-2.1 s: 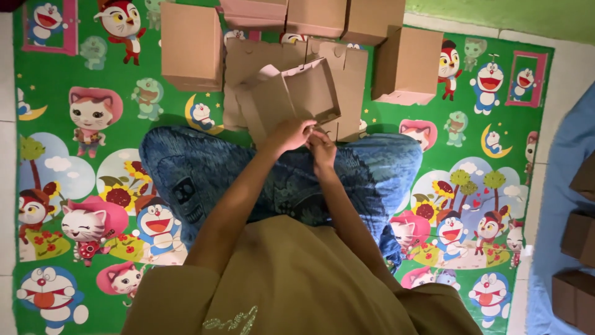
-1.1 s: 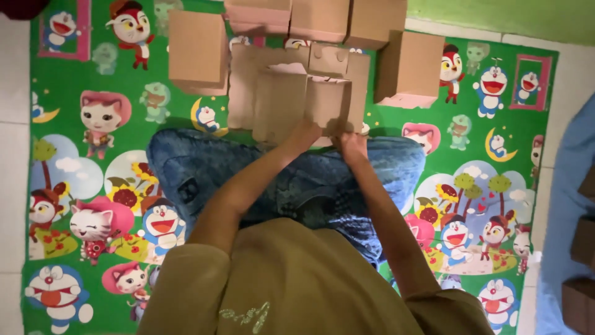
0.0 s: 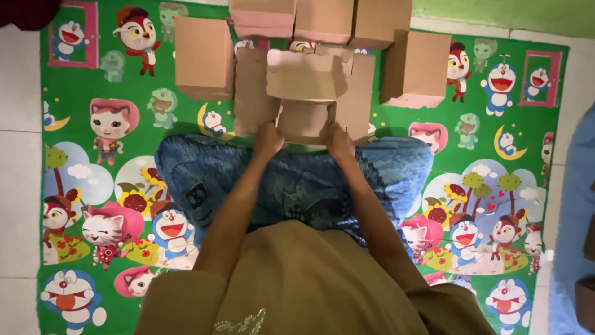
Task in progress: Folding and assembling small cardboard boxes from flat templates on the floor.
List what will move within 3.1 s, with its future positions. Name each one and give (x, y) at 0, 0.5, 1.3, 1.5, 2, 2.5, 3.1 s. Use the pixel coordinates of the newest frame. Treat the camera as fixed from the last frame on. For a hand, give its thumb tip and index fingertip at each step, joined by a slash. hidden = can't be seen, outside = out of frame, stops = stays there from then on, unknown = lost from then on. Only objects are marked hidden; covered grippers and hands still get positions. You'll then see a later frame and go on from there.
small brown cardboard box with hinged lid: (306, 100) (311, 99) (312, 98) (316, 112) (311, 128) (302, 131) (306, 129)
left hand: (279, 130)/(279, 124) (285, 110)/(284, 114) (287, 126)/(285, 124) (300, 137)/(288, 122) (335, 130)/(330, 120) (331, 139)/(326, 135) (333, 141)/(333, 131)
right hand: (327, 139)/(333, 129) (336, 106)/(341, 113) (338, 107)/(349, 100) (357, 90)/(360, 84) (357, 122)/(355, 118) (335, 138)/(338, 133) (340, 135)/(343, 129)

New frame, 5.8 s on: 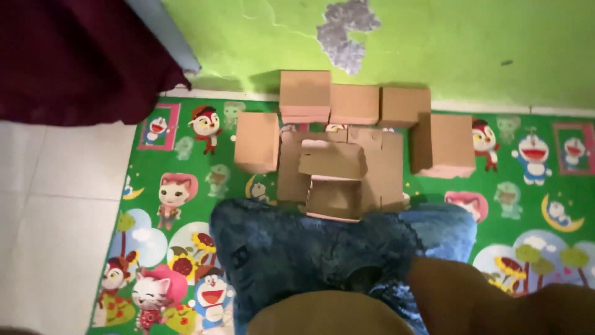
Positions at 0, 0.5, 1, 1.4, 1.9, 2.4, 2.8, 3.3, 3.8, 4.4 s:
small brown cardboard box with hinged lid: (333, 180) (333, 180) (333, 180) (303, 174) (307, 172) (313, 180) (314, 180) (331, 148) (331, 151) (318, 157)

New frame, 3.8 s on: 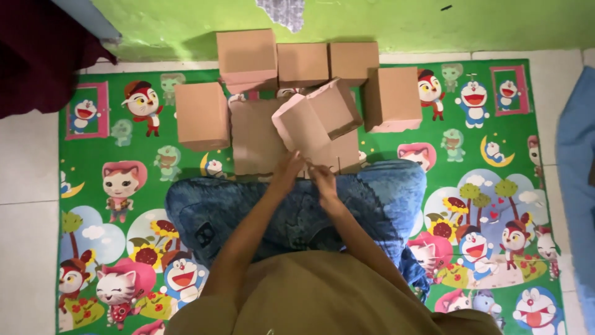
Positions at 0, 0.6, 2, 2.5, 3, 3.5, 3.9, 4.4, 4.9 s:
small brown cardboard box with hinged lid: (318, 123) (304, 129) (303, 136) (305, 140) (304, 117) (297, 124) (298, 125) (299, 125) (297, 130)
left hand: (304, 159)/(306, 153) (298, 165)/(295, 165) (299, 176)/(298, 175) (293, 171)/(290, 177) (256, 141)/(242, 129) (283, 158)/(282, 160) (279, 133)/(277, 143) (284, 126)/(266, 125) (271, 96)/(261, 104)
right hand: (308, 165)/(314, 165) (309, 171)/(309, 171) (302, 176)/(304, 172) (331, 160)/(330, 137) (307, 158)/(316, 158) (324, 147)/(329, 151) (314, 135)/(324, 139) (315, 128)/(323, 122) (314, 108)/(322, 95)

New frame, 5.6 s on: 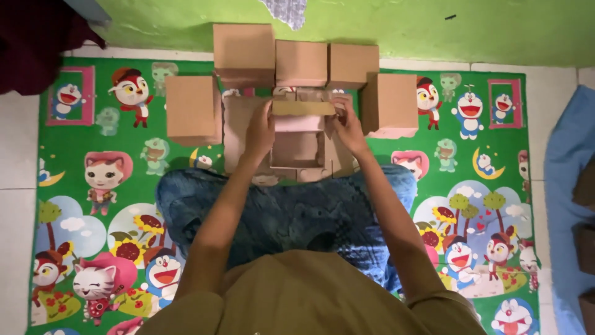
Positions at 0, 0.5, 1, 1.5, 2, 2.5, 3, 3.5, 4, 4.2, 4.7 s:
small brown cardboard box with hinged lid: (298, 132) (297, 148) (298, 147) (330, 95) (311, 58) (304, 46) stops
flat die-cut cardboard box template: (240, 134) (240, 134) (240, 134) (240, 134) (240, 134) (293, 139) (285, 135) stops
left hand: (271, 119)/(272, 101) (265, 160)/(267, 131) (279, 160)/(269, 152) (299, 110)/(292, 95) (267, 165)/(255, 151) (257, 169)/(230, 155) (283, 174)/(254, 153) (286, 186)/(260, 155) (286, 182)/(257, 153) stops
right hand: (334, 120)/(331, 99) (326, 162)/(318, 144) (315, 176)/(312, 158) (327, 132)/(341, 112) (318, 80)/(325, 61) (338, 163)/(354, 150) (305, 169)/(317, 151) (315, 116)/(316, 104) (319, 146)/(318, 125) (321, 149)/(319, 129) (321, 112)/(320, 97)

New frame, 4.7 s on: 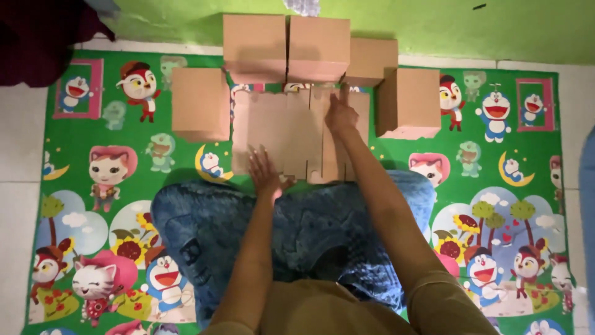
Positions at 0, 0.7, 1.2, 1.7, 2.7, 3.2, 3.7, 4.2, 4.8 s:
flat die-cut cardboard box template: (294, 133) (295, 139) (286, 147) (280, 129) (278, 115) (272, 110) (270, 111) (273, 126) (282, 148)
left hand: (295, 183)/(265, 151) (297, 179)/(267, 150) (299, 177)/(268, 149) (279, 157)/(270, 145) (277, 160)/(268, 145) (285, 160)/(269, 143) (287, 160)/(271, 142) (288, 162)/(271, 145) (285, 164)/(267, 145)
right hand: (332, 112)/(331, 95) (326, 158)/(345, 153) (323, 157)/(326, 136) (282, 155)/(295, 127) (267, 143)/(277, 123) (288, 151)/(287, 118) (297, 104)/(287, 77) (290, 173)/(285, 153) (294, 198)/(283, 186)

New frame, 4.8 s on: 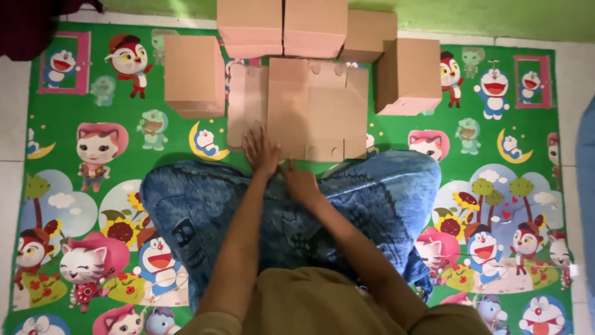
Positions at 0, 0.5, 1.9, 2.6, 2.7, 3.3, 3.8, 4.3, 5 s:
flat die-cut cardboard box template: (279, 110) (288, 108) (288, 108) (289, 111) (288, 111) (286, 106) (287, 106) (301, 107) (310, 112)
left hand: (279, 146)/(262, 126) (308, 143)/(304, 127) (258, 133)/(247, 120) (258, 91)/(256, 73) (258, 91)/(256, 75) (249, 128)/(248, 119) (246, 116)/(242, 108) (317, 124)/(317, 106) (319, 96)/(319, 80)
right hand: (288, 179)/(277, 166) (318, 131)/(325, 104) (328, 113)/(327, 84) (335, 112)/(328, 81) (335, 112)/(327, 81) (333, 133)/(330, 88) (340, 124)/(343, 104) (330, 131)/(325, 97) (332, 139)/(319, 109)

